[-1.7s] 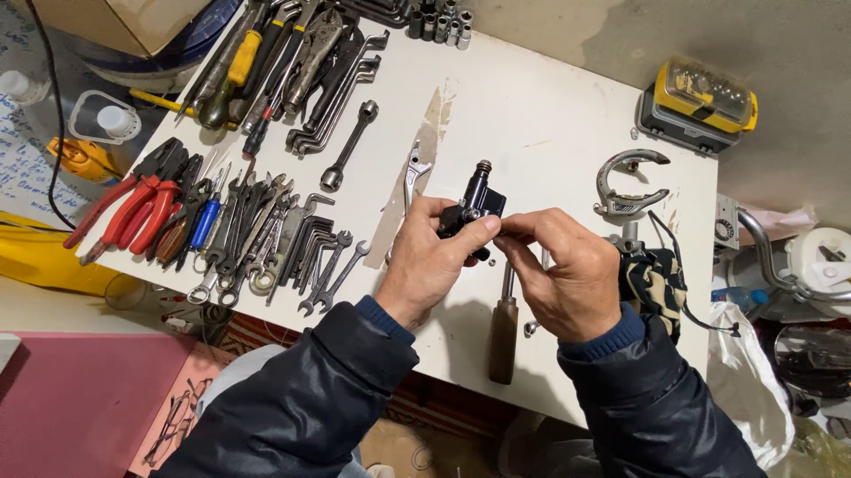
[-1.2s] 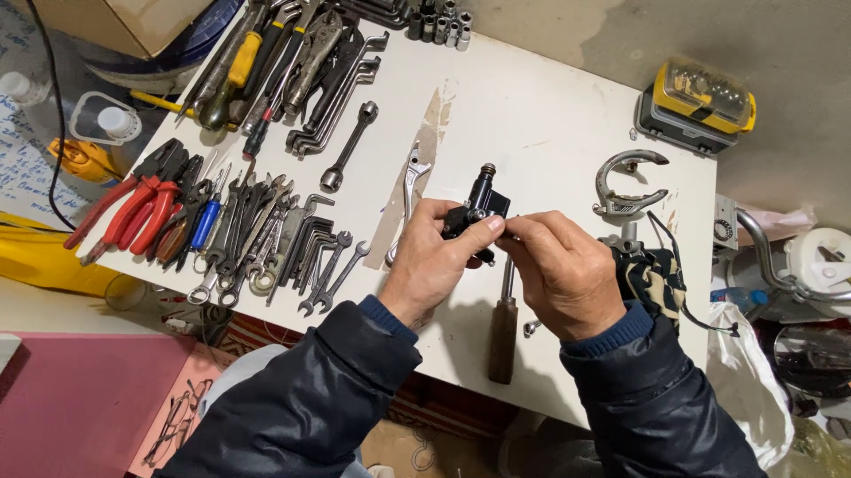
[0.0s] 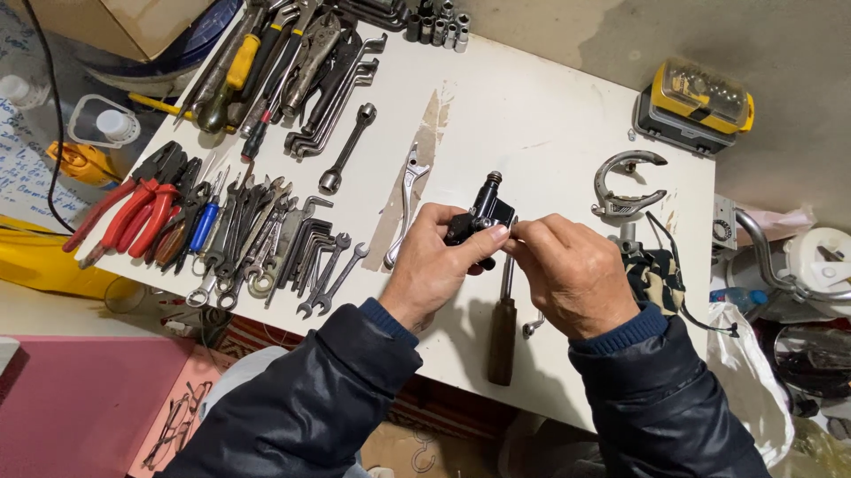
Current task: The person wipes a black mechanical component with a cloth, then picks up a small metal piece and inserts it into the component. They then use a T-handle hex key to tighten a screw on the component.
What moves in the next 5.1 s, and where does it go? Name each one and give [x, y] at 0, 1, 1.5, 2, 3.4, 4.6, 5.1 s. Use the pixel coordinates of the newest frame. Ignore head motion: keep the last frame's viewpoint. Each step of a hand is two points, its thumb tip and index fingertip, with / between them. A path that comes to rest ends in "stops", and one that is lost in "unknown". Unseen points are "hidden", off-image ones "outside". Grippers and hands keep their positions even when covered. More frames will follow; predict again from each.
black brake master cylinder: [484, 218] [488, 220] [490, 220] [492, 221] [496, 222] stops
left hand: [505, 224]/[470, 219] [509, 228]/[472, 221] [512, 228]/[476, 221] [509, 223]/[476, 220] [514, 228]/[480, 222] [519, 236]/[485, 226] [518, 234]/[483, 223]
right hand: [512, 239]/[513, 236] [519, 241]/[511, 244] [517, 241]/[516, 238] [522, 237]/[511, 238] [523, 250]/[519, 242] [530, 251]/[534, 256] [528, 248]/[531, 255]

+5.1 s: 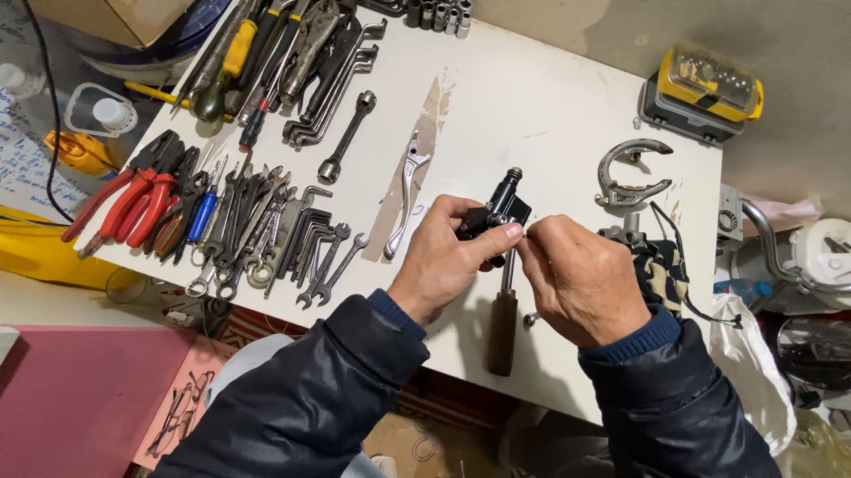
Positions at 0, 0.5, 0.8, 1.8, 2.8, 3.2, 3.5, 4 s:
black brake master cylinder: [499, 214] [503, 213] [504, 217] [495, 233] [430, 189] [428, 192] [426, 194] [391, 194]
left hand: [519, 223]/[483, 213] [520, 222]/[487, 212] [519, 225]/[486, 211] [501, 195]/[505, 216] [424, 166]/[432, 168] [416, 165]/[431, 171] [416, 167]/[430, 174] [378, 162]/[391, 170]
right hand: [530, 238]/[532, 245] [523, 242]/[530, 239] [527, 242]/[532, 242] [522, 240]/[520, 237] [640, 318]/[639, 318] [607, 378]/[635, 385] [610, 376]/[626, 384] [578, 316]/[576, 317]

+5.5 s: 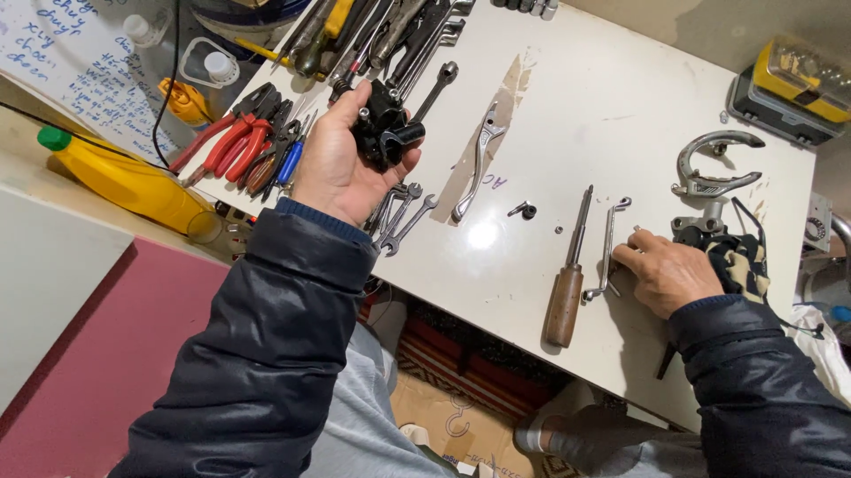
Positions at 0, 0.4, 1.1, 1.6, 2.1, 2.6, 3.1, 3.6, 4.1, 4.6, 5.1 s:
black brake master cylinder: [382, 125] [395, 126] [423, 133] [447, 139] [502, 158] [534, 187] [564, 202] [547, 195] [567, 208] [544, 192] [540, 181]
silver L-shaped hex key: [613, 270] [613, 270] [605, 280] [612, 253] [602, 215] [618, 205] [636, 205] [599, 238] [615, 219] [630, 202] [630, 197]
left hand: [364, 83]/[391, 100] [379, 85]/[398, 104] [411, 89]/[433, 109] [451, 99]/[460, 123] [522, 130]/[510, 146] [561, 144]/[550, 171] [590, 154]/[585, 194] [579, 159]/[573, 194] [596, 179]/[588, 213] [562, 155]/[567, 181] [565, 162]/[554, 172]
right hand: [648, 268]/[623, 260] [648, 271]/[620, 260] [625, 273]/[622, 272] [625, 263]/[622, 248] [605, 208]/[602, 191] [623, 200]/[622, 184] [647, 207]/[644, 191] [632, 241]/[602, 228] [588, 247]/[577, 235] [626, 223]/[616, 216] [621, 223]/[619, 195]

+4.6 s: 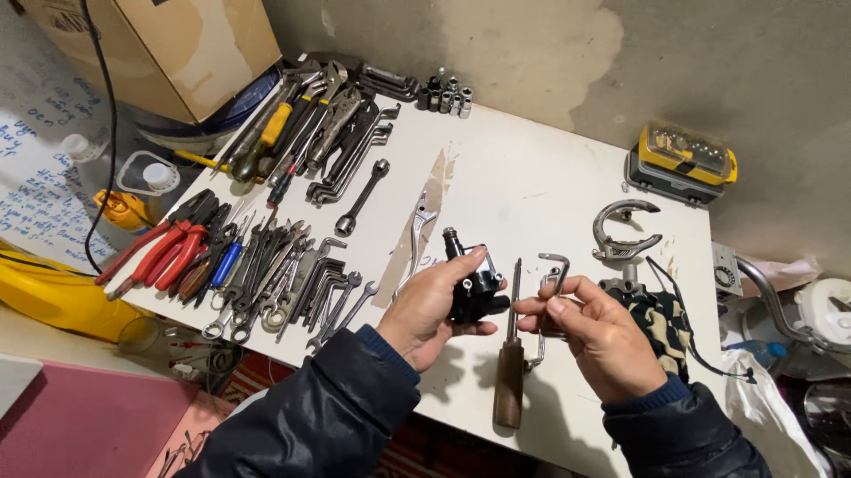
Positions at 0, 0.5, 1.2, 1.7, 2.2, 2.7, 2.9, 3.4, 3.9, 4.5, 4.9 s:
black brake master cylinder: [473, 284] [469, 273] [467, 273] [479, 284] [472, 270] [465, 261] [459, 257] [478, 274] [463, 256] [475, 266] [464, 257]
silver L-shaped hex key: [555, 283] [550, 281] [529, 285] [539, 308] [536, 303] [533, 312] [512, 317] [551, 262] [523, 316] [563, 257] [533, 316]
left hand: [484, 250]/[493, 271] [487, 256]/[482, 262] [492, 264]/[482, 264] [504, 280]/[488, 290] [498, 266]/[482, 272] [485, 257]/[468, 248] [476, 257]/[462, 252] [495, 274]/[493, 263] [476, 255]/[468, 253] [495, 265]/[492, 252] [482, 256]/[476, 254]
right hand: [554, 302]/[546, 296] [548, 305]/[541, 280] [544, 306]/[531, 289] [566, 300]/[541, 293] [562, 308]/[539, 292] [512, 363]/[540, 292] [515, 394]/[508, 358] [561, 209]/[562, 212] [523, 390]/[515, 377] [576, 217]/[581, 228] [532, 378]/[533, 368]

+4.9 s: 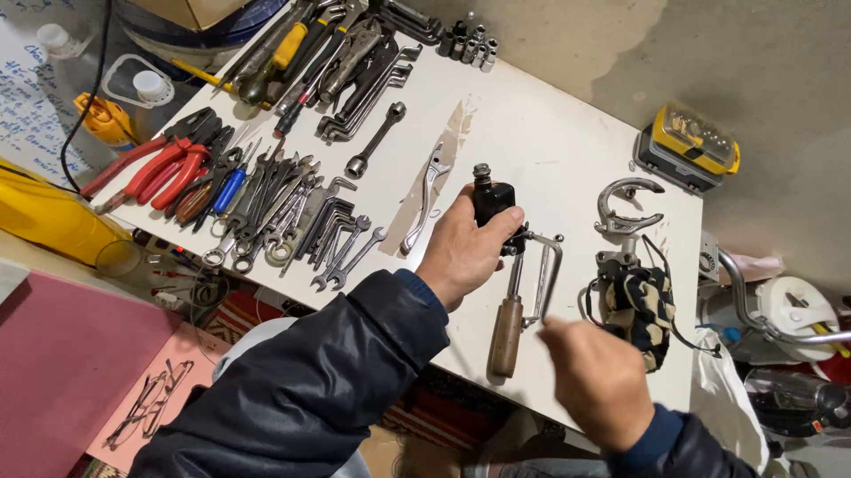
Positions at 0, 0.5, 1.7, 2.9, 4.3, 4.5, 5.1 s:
black brake master cylinder: [495, 210] [517, 228] [513, 219] [513, 217] [509, 213] [504, 213] [509, 225]
silver L-shaped hex key: [553, 275] [595, 224] [602, 230] [595, 250] [566, 284] [563, 283] [558, 287]
left hand: [516, 209]/[505, 208] [538, 229]/[528, 221] [535, 218]/[526, 213] [536, 217]/[528, 212] [526, 218]/[515, 209] [523, 216]/[514, 209] [526, 228]/[516, 225]
right hand: [545, 333]/[548, 324] [614, 161]/[613, 168] [632, 203]/[636, 203] [630, 247]/[627, 250] [562, 339]/[574, 329] [560, 337]/[572, 327] [550, 312]/[537, 300]

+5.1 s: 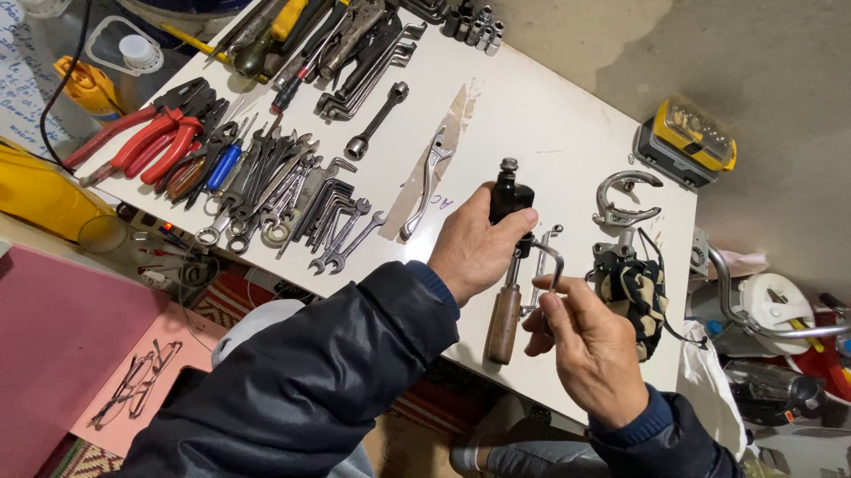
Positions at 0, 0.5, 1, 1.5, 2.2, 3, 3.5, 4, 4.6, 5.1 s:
black brake master cylinder: [512, 208] [523, 216] [534, 237] [534, 252] [532, 263] [532, 239] [524, 218] [520, 204] [528, 223] [517, 209]
silver L-shaped hex key: [557, 272] [592, 263] [610, 266] [601, 270] [588, 273] [586, 268] [581, 274] [583, 290] [580, 271] [571, 301]
left hand: [530, 212]/[518, 209] [537, 208]/[539, 218] [551, 190]/[549, 237] [558, 203]/[557, 254] [562, 217]/[553, 271] [556, 211]/[538, 248] [551, 207]/[526, 197] [547, 206]/[519, 180] [554, 207]/[542, 198] [539, 198]/[524, 182]
right hand: [549, 296]/[536, 285] [588, 287]/[571, 262] [602, 289]/[592, 268] [594, 293]/[585, 272] [589, 294]/[579, 268] [579, 293]/[568, 265] [564, 303]/[551, 278] [583, 351]/[595, 332] [601, 242]/[590, 249] [569, 374]/[570, 358]

